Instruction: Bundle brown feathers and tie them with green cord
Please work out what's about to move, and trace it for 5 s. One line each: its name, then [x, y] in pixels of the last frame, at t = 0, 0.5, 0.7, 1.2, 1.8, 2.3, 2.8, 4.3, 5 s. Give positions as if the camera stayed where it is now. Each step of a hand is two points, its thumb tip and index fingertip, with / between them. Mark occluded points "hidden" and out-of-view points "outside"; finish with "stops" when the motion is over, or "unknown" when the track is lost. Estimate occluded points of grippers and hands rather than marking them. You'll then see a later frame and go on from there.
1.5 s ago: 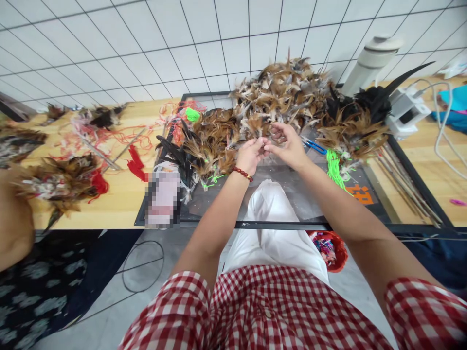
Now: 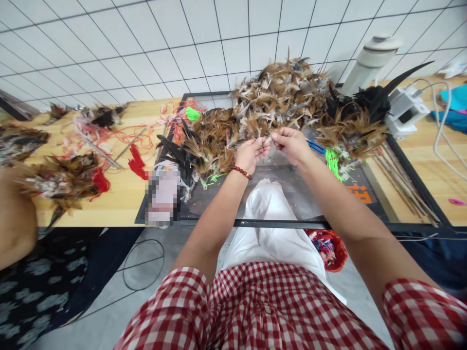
small bunch of brown feathers: [255, 127] [265, 131] [259, 126] [254, 125] [258, 128] [266, 132] [274, 130] [265, 131] [252, 127]
left hand: [266, 136]/[265, 141] [273, 143]/[269, 150] [268, 138]/[266, 144] [259, 137]/[261, 140] [271, 138]/[268, 144] [276, 144]/[271, 150] [279, 145]/[275, 152] [268, 146]/[267, 150] [260, 138]/[261, 141]
right hand: [266, 135]/[276, 139] [263, 144]/[273, 144] [279, 133]/[280, 134] [284, 140]/[284, 143] [265, 139]/[270, 138] [271, 141]/[271, 147] [267, 135]/[276, 144] [283, 135]/[272, 130] [278, 143]/[278, 145]

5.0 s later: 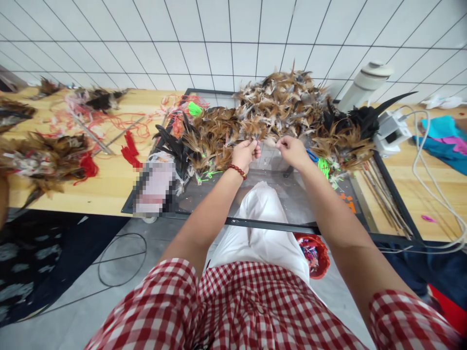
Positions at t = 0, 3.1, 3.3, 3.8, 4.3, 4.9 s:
small bunch of brown feathers: [253, 129] [257, 130] [260, 129] [267, 131] [270, 133] [261, 130]
left hand: [260, 140]/[260, 144] [266, 141]/[266, 146] [269, 139]/[268, 144] [274, 142]/[270, 150] [274, 149]/[275, 151] [268, 142]/[267, 144]

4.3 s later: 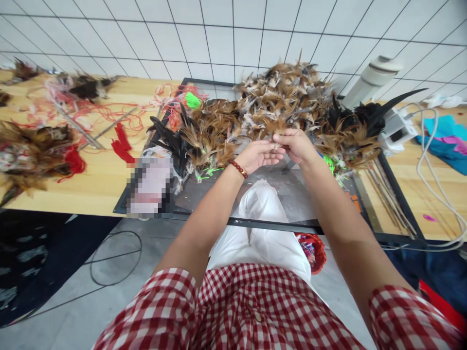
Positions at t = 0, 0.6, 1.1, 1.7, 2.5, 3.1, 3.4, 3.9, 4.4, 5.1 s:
small bunch of brown feathers: [275, 127] [265, 124] [266, 125] [262, 123] [265, 129] [264, 130] [265, 127] [263, 128] [271, 129] [269, 131]
left hand: [278, 145]/[279, 147] [273, 137]/[271, 139] [272, 138]/[271, 140] [269, 136]/[268, 138] [272, 139]/[271, 140] [274, 142]/[270, 143] [268, 141]/[269, 142] [272, 143]/[272, 145] [272, 142]/[273, 144] [277, 139]/[276, 144]
right hand: [270, 137]/[273, 139] [310, 139]/[305, 137] [289, 133]/[289, 138] [293, 148]/[295, 150] [266, 130]/[273, 139] [270, 134]/[269, 138] [269, 129]/[270, 137] [268, 138]/[270, 136] [275, 135]/[271, 136] [277, 128]/[279, 134]

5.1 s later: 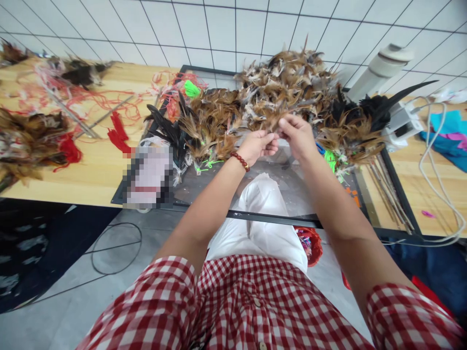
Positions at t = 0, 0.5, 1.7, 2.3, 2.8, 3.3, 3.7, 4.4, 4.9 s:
small bunch of brown feathers: [271, 123] [260, 115] [256, 113] [259, 113] [263, 116] [269, 122] [269, 120] [264, 116] [269, 121]
left hand: [279, 132]/[277, 137] [267, 125]/[268, 128] [263, 122]/[265, 123] [268, 121]/[269, 122] [270, 126]/[269, 130] [273, 135]/[270, 140] [270, 134]/[269, 137] [263, 131]/[265, 135] [269, 135]/[269, 137]
right hand: [279, 120]/[280, 127] [286, 133]/[287, 135] [288, 113]/[282, 118] [264, 132]/[271, 136] [269, 127]/[273, 132] [267, 135]/[276, 138] [268, 138]/[273, 138] [267, 151]/[267, 147] [273, 137]/[269, 138]

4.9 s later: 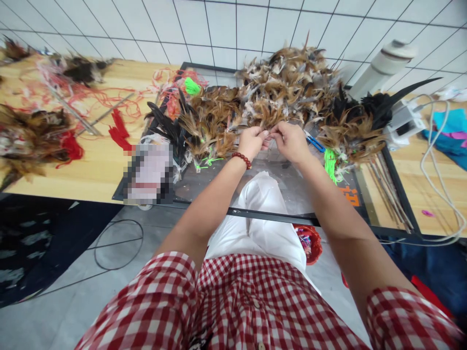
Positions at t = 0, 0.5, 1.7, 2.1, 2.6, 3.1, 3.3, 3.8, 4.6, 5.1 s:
small bunch of brown feathers: [269, 119] [269, 121] [246, 110] [244, 111] [238, 110] [231, 109] [231, 109] [226, 110] [247, 107] [256, 111]
left hand: [268, 133]/[269, 135] [268, 133]/[268, 137] [255, 121]/[257, 123] [252, 119]/[254, 123] [246, 113]/[249, 120] [238, 120]/[242, 121] [238, 119]/[241, 121] [237, 121]/[242, 125] [257, 114]/[256, 120] [266, 120]/[264, 127]
right hand: [273, 135]/[269, 136] [274, 131]/[271, 129] [352, 184]/[352, 181] [260, 123]/[264, 112] [286, 124]/[280, 114] [259, 110]/[259, 109] [276, 118]/[279, 117] [232, 103]/[230, 89] [298, 126]/[288, 127] [291, 138]/[277, 136]

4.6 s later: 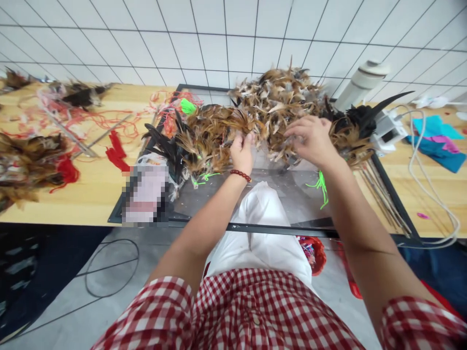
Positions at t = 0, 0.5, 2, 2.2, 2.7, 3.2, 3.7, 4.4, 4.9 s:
small bunch of brown feathers: [242, 123] [250, 127] [273, 137] [277, 139] [272, 140] [245, 125] [256, 131] [271, 137] [255, 128]
left hand: [251, 130]/[251, 135] [260, 135]/[259, 141] [274, 144]/[270, 150] [282, 153]/[278, 160] [280, 147]/[277, 153] [255, 129]/[254, 135] [267, 139]/[263, 146] [275, 150]/[269, 156] [265, 137]/[262, 144]
right hand: [290, 139]/[281, 140] [285, 150]/[272, 149] [276, 147]/[277, 149] [275, 150]/[281, 154] [267, 158]/[275, 133] [273, 161]/[272, 155] [279, 152]/[271, 152] [280, 150]/[275, 152] [275, 154]/[271, 155]

